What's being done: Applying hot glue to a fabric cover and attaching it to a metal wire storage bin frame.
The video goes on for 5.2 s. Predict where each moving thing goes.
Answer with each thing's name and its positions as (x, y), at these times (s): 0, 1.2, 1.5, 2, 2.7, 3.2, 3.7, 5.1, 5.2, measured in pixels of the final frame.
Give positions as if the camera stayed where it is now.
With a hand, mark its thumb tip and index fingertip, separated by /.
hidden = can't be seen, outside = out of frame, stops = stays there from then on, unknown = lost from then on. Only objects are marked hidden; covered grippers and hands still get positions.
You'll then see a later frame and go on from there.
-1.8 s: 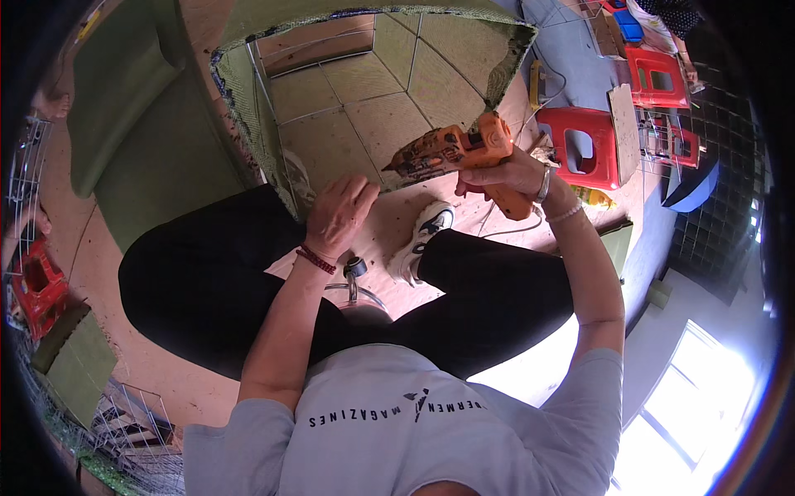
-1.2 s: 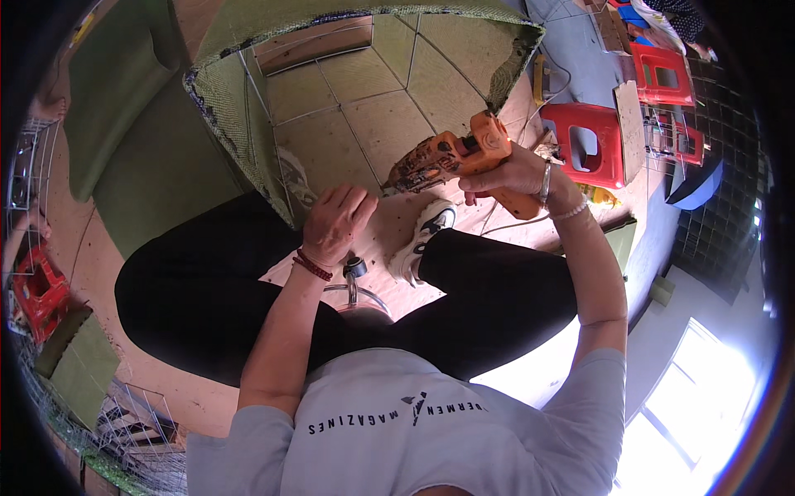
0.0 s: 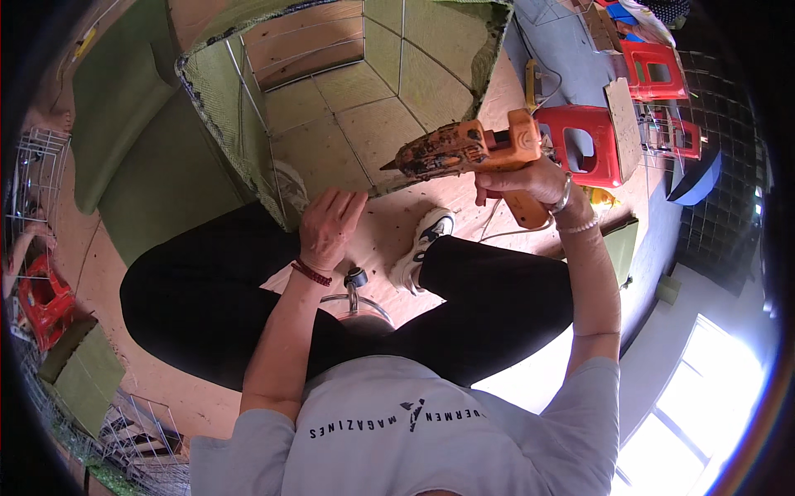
orange hot glue gun: (482, 149) (639, 175) (632, 182) (633, 191) (629, 183) (505, 146) (465, 155) (507, 134) (505, 137)
wire bin with green fabric cover: (342, 99) (326, 47) (325, 28) (321, 13) outside (349, 28) (370, 64) (395, 80) (388, 82)
left hand: (356, 210)/(363, 193) (335, 162)/(369, 143) (316, 149)/(352, 127) (324, 120)/(354, 101) (351, 83)/(372, 58) (396, 124)/(415, 104) (416, 165)/(407, 149) (348, 49)/(347, 12) (357, 95)/(363, 61)
right hand: (479, 182)/(473, 169) (642, 208)/(610, 170) (629, 199)/(614, 174) (632, 200)/(620, 175) (629, 191)/(617, 171) (486, 120)/(492, 124) (441, 140)/(448, 136) (475, 124)/(495, 121) (469, 127)/(490, 123)

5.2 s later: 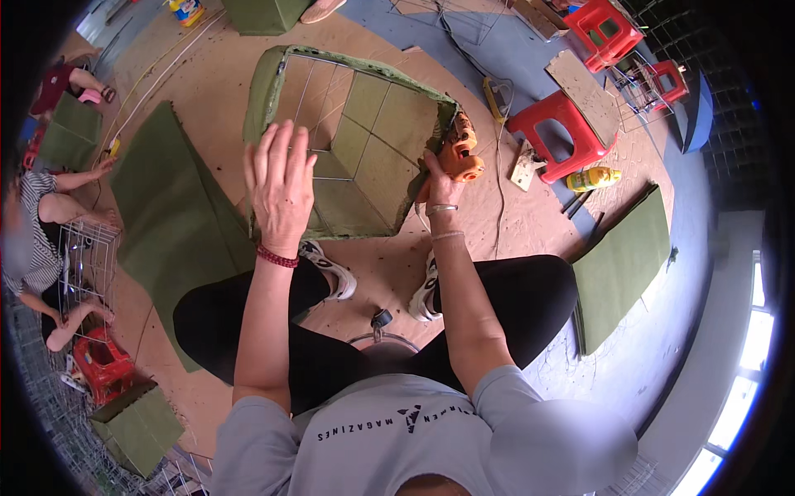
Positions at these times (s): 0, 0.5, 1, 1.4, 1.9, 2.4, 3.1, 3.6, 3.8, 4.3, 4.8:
orange hot glue gun: (460, 150) (430, 150) (411, 157) (466, 156) (457, 173) (476, 196) (435, 245) (373, 220) (353, 220) stops
wire bin with green fabric cover: (350, 143) (311, 176) (298, 183) (280, 188) (301, 191) (310, 194) (268, 186) (272, 191) stops
left hand: (303, 154)/(295, 132) (239, 206)/(237, 205) (302, 253)/(296, 244) (323, 257)/(317, 256) (341, 269)/(338, 265) (338, 288)/(332, 275) (268, 261)/(268, 257) (306, 262)/(298, 251) (301, 262)/(295, 254) (297, 266)/(297, 262) (295, 269)/(294, 264)
right hand: (423, 154)/(445, 145) (401, 164)/(422, 141) (387, 170)/(411, 144) (442, 150)/(454, 135) (424, 196)/(429, 173) (441, 247)/(443, 207) (421, 281)/(410, 246) (372, 252)/(370, 237) (353, 246)/(355, 234) stops

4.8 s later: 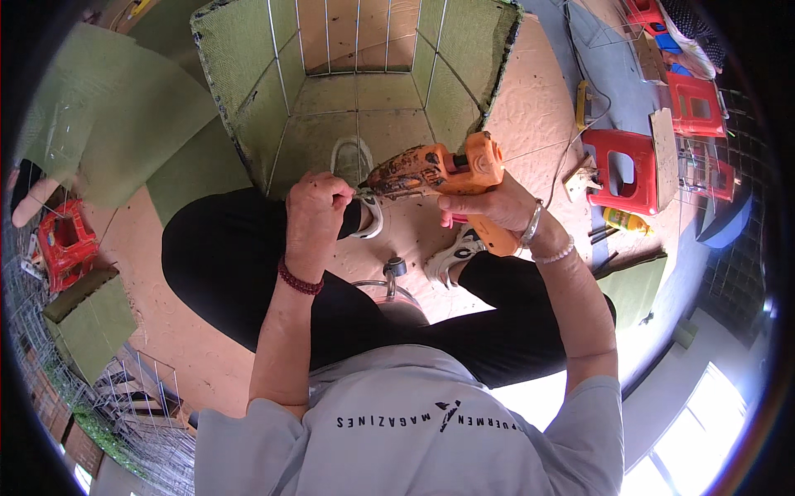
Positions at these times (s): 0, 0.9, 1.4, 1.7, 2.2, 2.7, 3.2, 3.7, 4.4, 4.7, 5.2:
orange hot glue gun: (445, 171) (456, 173) (560, 192) (643, 204) (606, 249) (574, 219) (559, 192) (605, 214) stops
wire bin with green fabric cover: (354, 89) (355, 88) (346, 82) (344, 57) outside outside outside (361, 7) (501, 119) (513, 154) (499, 164)
left hand: (343, 195)/(346, 189) (345, 193)/(343, 183) (356, 200)/(364, 183) (349, 182)/(359, 166) (324, 97)/(348, 83) (264, 48)/(279, 32) (326, 50)/(353, 32) (385, 130)/(386, 121) (470, 237)/(481, 230) (448, 264)/(475, 247) (435, 269)/(459, 259)
right hand: (439, 206)/(442, 187) (450, 206)/(452, 185) (565, 233)/(546, 224) (652, 245)/(627, 215) (617, 261)/(612, 243) (573, 217)/(568, 210) (558, 196)/(545, 194) (484, 2)/outside (579, 114)/(584, 121) (562, 235)/(593, 207) (455, 291)/(471, 262)

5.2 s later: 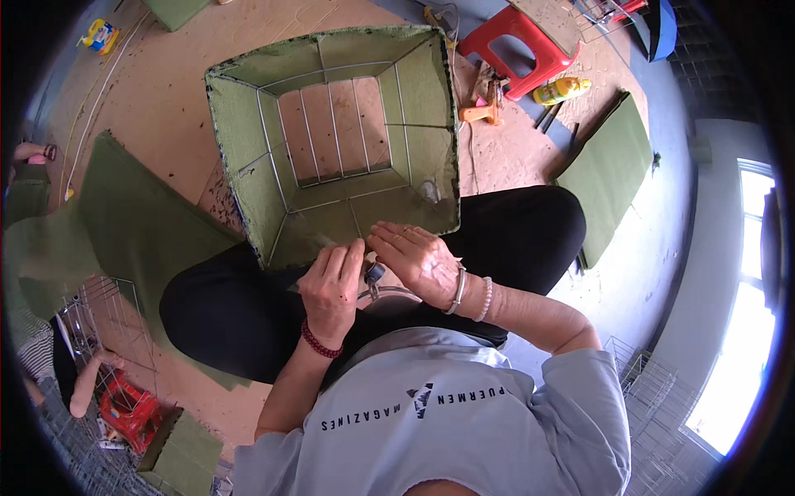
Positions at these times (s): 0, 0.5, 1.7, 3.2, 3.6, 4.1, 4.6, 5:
wire bin with green fabric cover: (335, 146) (341, 145) (343, 140) (336, 144) (336, 142) (336, 132) (334, 127) (334, 120)
left hand: (351, 261)/(358, 241) (365, 265)/(369, 242) (372, 260)/(376, 237) (348, 254)/(347, 242) (338, 258)/(337, 248) (334, 249)/(334, 240) (333, 242)/(331, 234) (327, 231)/(324, 222)
right hand: (382, 267)/(373, 236) (430, 129)/(466, 131) (324, 53)/(329, 33) (390, 261)/(378, 239) (381, 254)/(372, 234) (371, 242)/(347, 209) (370, 228)/(361, 214) (366, 219)/(362, 210)

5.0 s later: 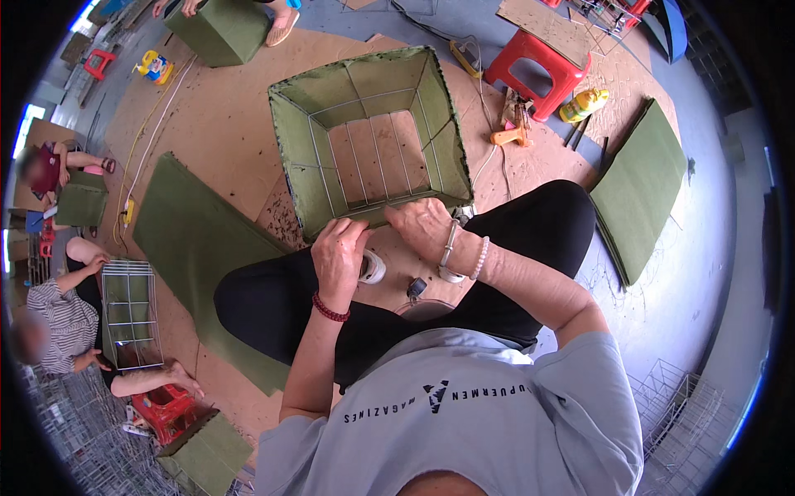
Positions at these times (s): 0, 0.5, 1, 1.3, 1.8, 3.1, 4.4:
wire bin with green fabric cover: (370, 143) (370, 142) (374, 141) (372, 140) (371, 133) (366, 119) (362, 128)
left hand: (366, 233)/(363, 225) (372, 236)/(366, 230) (373, 237)/(370, 228) (374, 235)/(369, 227) (366, 226)/(359, 223) (358, 182)/(351, 182) (261, 85)/(266, 80)
right hand: (400, 227)/(397, 219) (330, 185)/(338, 179) (312, 169)/(311, 168) (313, 171)/(312, 173) (278, 164)/(304, 188) (378, 179)/(384, 175) (373, 209)/(374, 210)

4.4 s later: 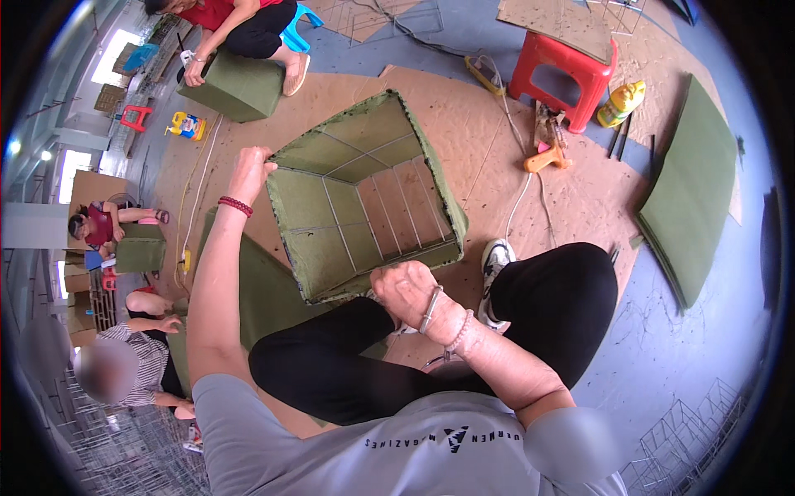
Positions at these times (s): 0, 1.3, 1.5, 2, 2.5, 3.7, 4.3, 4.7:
wire bin with green fabric cover: (366, 198) (358, 198) (362, 196) (368, 191) (373, 184) (411, 131) (435, 141) (382, 169)
left hand: (265, 166)/(268, 160) (368, 265)/(363, 262) (373, 261)/(367, 259) (384, 256)/(376, 255) (391, 258)/(381, 253) (348, 212)/(343, 218) (362, 221)/(369, 218) (281, 150)/(284, 171)
right hand: (383, 287)/(384, 287) (390, 255)/(391, 247) (395, 250)/(395, 247) (436, 146)/(459, 139) (428, 132)/(452, 127) (459, 89)/(463, 85) (442, 89)/(458, 100) (510, 179)/(504, 166)

